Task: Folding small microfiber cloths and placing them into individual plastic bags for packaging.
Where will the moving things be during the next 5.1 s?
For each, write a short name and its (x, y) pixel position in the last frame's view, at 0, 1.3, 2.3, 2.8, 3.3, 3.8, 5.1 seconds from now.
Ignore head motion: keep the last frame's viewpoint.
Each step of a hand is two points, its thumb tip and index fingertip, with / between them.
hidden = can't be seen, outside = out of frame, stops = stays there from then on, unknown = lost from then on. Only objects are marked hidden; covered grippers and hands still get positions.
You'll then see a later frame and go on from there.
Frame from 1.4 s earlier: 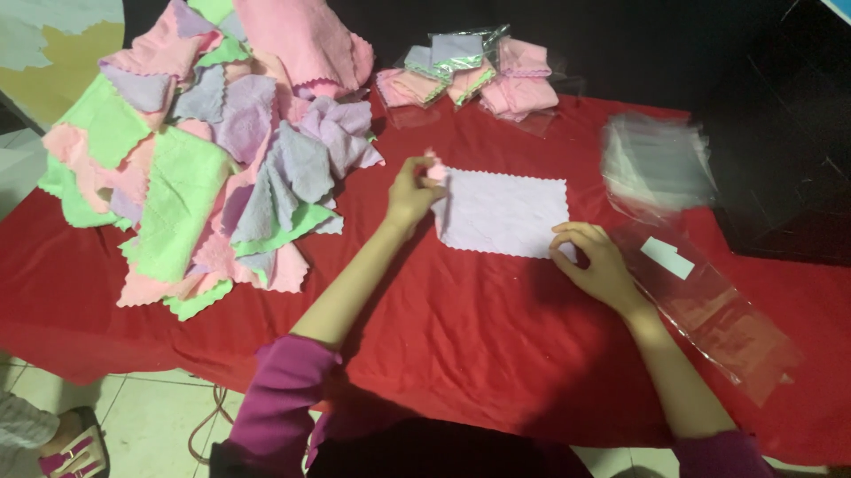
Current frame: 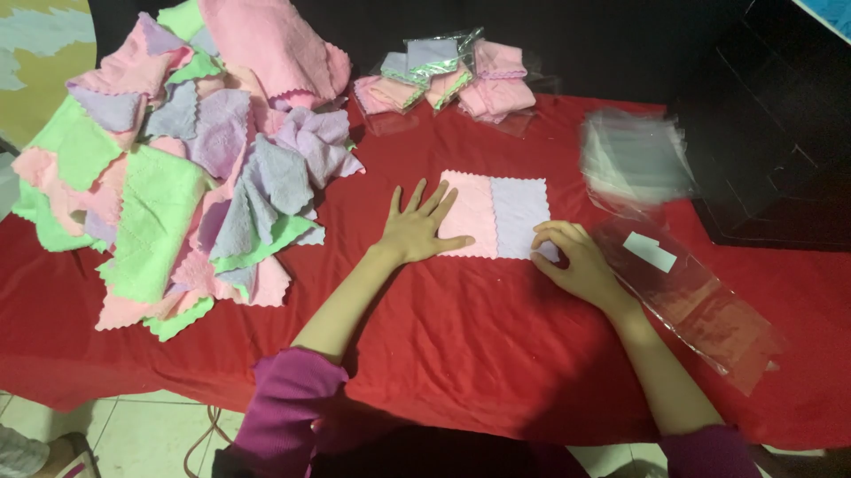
pink and lavender microfiber cloth: (492, 216) (465, 212) (464, 210) (470, 208) stops
left hand: (470, 242)/(455, 194) (435, 205)/(437, 185) (436, 241)/(441, 214) (443, 221)/(440, 222) (446, 211)/(436, 223) (450, 214)/(455, 201) (446, 191)/(468, 203)
right hand: (532, 261)/(533, 248) (452, 204)/(451, 207) (493, 239)/(488, 215) (499, 213)/(497, 209) (493, 205)/(497, 190) (495, 216)/(486, 203) (504, 214)/(500, 214)

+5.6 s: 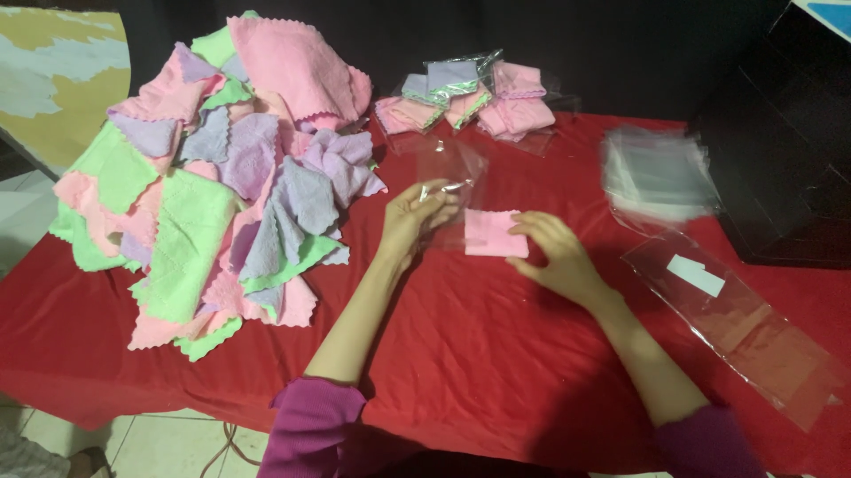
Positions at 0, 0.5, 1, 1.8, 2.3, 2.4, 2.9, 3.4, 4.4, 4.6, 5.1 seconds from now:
pink and lavender microfiber cloth: (495, 234) (508, 237) (489, 273) (507, 250) (519, 241) (520, 242) (522, 240) (495, 210) (498, 211) (499, 213) (504, 223)
small clear plastic bag: (448, 190) (430, 184) (450, 187) (473, 188) (478, 188) (480, 189) (480, 191) (450, 180) (478, 195) (483, 201) (489, 210)
left hand: (446, 196)/(447, 181) (426, 189)/(422, 177) (443, 190)/(434, 175) (472, 204)/(466, 181) (502, 231)/(488, 188) (503, 233)/(488, 188) (511, 242)/(500, 205) (479, 212)/(465, 187) (492, 214)/(485, 195) (503, 222)/(488, 196) (502, 211)/(485, 192)
right hand: (510, 258)/(510, 228) (519, 230)/(515, 222) (484, 265)/(492, 240) (505, 242)/(562, 195) (515, 232)/(565, 191) (515, 231)/(561, 190) (522, 233)/(562, 197) (509, 239)/(514, 226) (523, 232)/(525, 225) (524, 233)/(525, 225) (526, 232)/(509, 207)

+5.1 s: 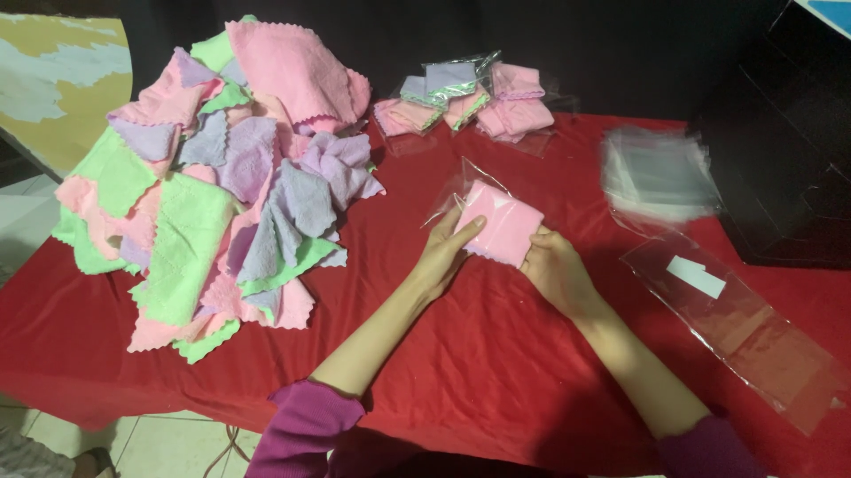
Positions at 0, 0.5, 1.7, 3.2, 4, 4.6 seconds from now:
small clear plastic bag: (484, 211) (487, 217) (496, 216) (500, 212) (501, 217) (503, 225)
left hand: (497, 213)/(481, 193) (497, 231)/(497, 210) (475, 212)/(484, 201) (493, 231)/(492, 216) (484, 222)/(480, 204) (483, 223)/(477, 206)
right hand: (521, 233)/(505, 208) (503, 246)/(490, 214) (519, 235)/(507, 228) (524, 235)/(527, 228) (558, 207)/(534, 208) (547, 212)/(555, 199)

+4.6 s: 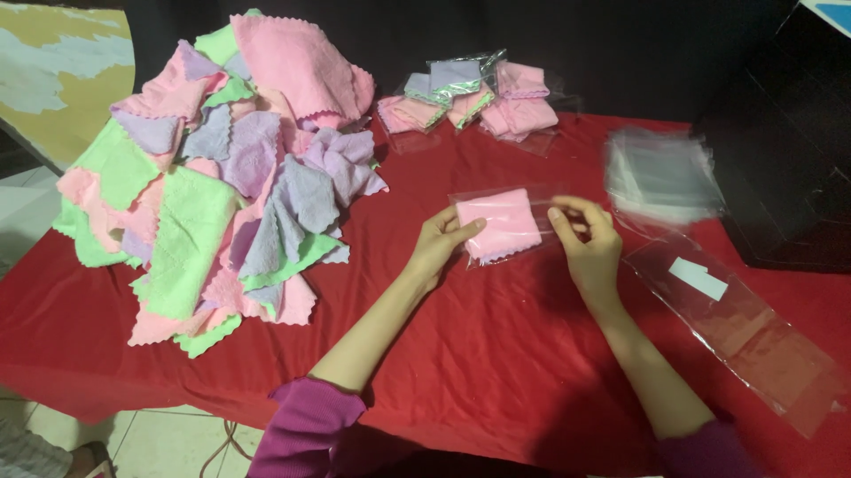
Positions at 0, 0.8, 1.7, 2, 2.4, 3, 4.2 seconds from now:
pink and lavender microfiber cloth: (500, 224) (502, 203) (450, 122) stops
small clear plastic bag: (508, 224) (505, 193) (451, 115) (448, 123) stops
pink and lavender microfiber cloth: (294, 68) (294, 68) (294, 68) (294, 68) (294, 68) (489, 196) (514, 261)
left hand: (488, 222)/(482, 205) (470, 212)/(469, 205) (439, 143)/(430, 115) (370, 129)/(366, 124) (331, 118)/(336, 103) (498, 179)/(512, 155) (445, 252)/(451, 239)
right hand: (552, 212)/(560, 199) (546, 225)/(553, 201) (513, 251)/(513, 228) (514, 250)/(513, 228) (513, 251)/(511, 229) (528, 216)/(530, 203) (574, 210)/(575, 201)

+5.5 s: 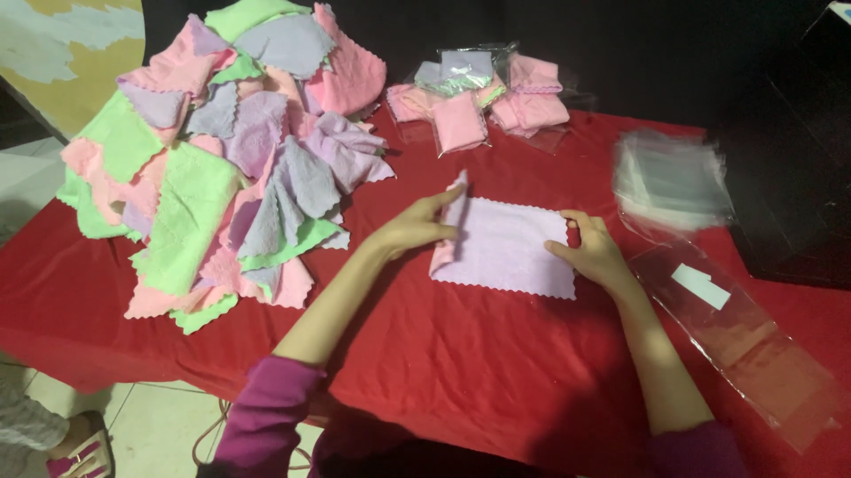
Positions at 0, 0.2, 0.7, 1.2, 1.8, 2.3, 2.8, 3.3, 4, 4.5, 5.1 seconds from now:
pink and lavender microfiber cloth: (503, 244) (511, 249) (517, 247) (516, 248) (514, 249) (512, 249) (511, 245) (480, 240) (480, 242) (481, 242) (481, 226)
left hand: (461, 241)/(464, 192) (510, 259)/(508, 201) (516, 230)/(524, 214) (495, 274)/(488, 222) (483, 272)/(468, 220) (467, 260)/(467, 225) (442, 235)/(446, 212) (432, 230)/(437, 209) (459, 258)/(461, 223) (441, 253)/(468, 245) (452, 274)/(459, 244)
right hand: (547, 252)/(563, 218) (547, 250)/(563, 216) (547, 248)/(562, 217) (545, 254)/(559, 220) (546, 252)/(557, 222) (547, 252)/(558, 221) (537, 239)/(548, 208) (462, 236)/(471, 197) (486, 252)/(486, 221) (518, 266)/(511, 247) (512, 244)/(508, 237)

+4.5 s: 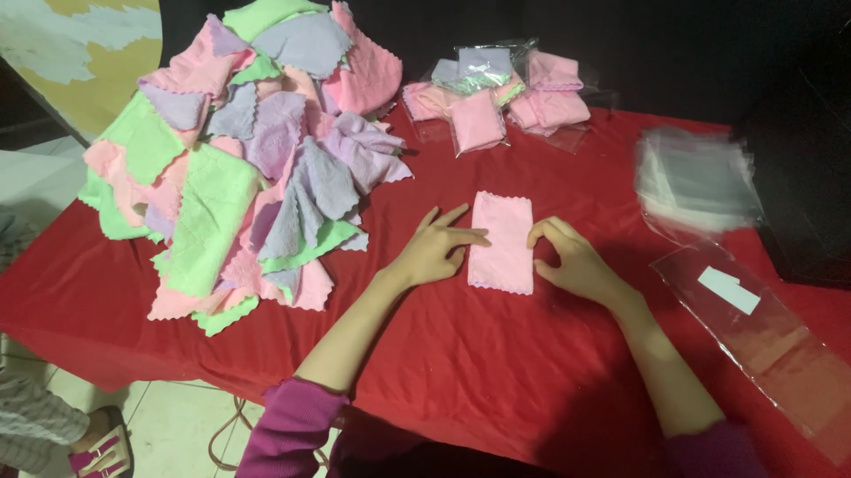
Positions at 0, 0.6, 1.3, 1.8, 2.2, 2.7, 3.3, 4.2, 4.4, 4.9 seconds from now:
small clear plastic bag: hidden hidden hidden hidden hidden hidden (672, 180) (495, 262) (481, 214) (439, 178)
left hand: (460, 254)/(488, 246) (471, 276)/(478, 245) (475, 233)/(470, 235) (484, 232)/(495, 208) (480, 239)/(483, 211) (465, 229)/(455, 197) (461, 209)/(464, 195) (481, 261)/(492, 262) (466, 219)/(470, 215) (435, 190)/(431, 191)
right hand: (538, 267)/(531, 248) (533, 245)/(528, 238) (527, 236)/(529, 241) (517, 237)/(511, 210) (507, 246)/(509, 217) (676, 218)/(704, 185) (647, 207)/(638, 190) (525, 257)/(532, 227) (521, 262)/(545, 194) (521, 248)/(516, 234)

